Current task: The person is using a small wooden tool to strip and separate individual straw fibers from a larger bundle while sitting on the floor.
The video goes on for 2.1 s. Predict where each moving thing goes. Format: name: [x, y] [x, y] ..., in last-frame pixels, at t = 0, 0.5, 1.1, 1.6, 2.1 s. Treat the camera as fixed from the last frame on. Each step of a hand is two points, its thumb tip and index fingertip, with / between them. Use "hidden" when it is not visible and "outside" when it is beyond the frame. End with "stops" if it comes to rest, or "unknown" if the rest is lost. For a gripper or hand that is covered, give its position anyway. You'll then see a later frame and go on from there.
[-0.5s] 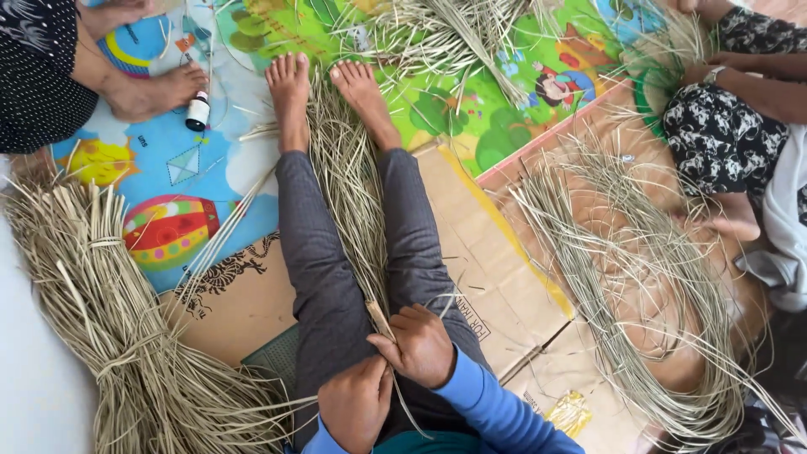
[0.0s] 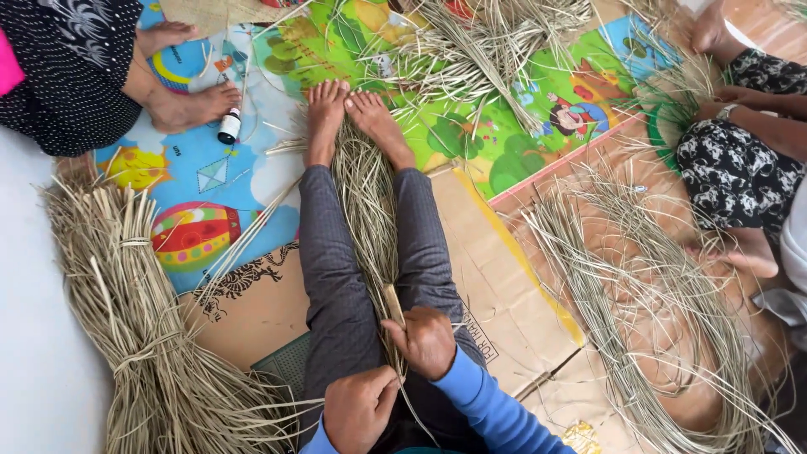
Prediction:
small flat wooden tool: [395, 309] [504, 257] [442, 317] [417, 310] [419, 280]
small bunch of thin straw strands: [398, 366] [380, 307] [411, 318] [404, 341] [409, 346]
left hand: [396, 385]/[390, 390] [352, 363]/[352, 361] [399, 342]/[400, 347] [402, 346]/[397, 354] [397, 374]/[389, 381]
right hand: [385, 322]/[407, 333] [499, 246]/[490, 241] [429, 310]/[414, 322] [398, 309]/[420, 328] [406, 285]/[421, 296]

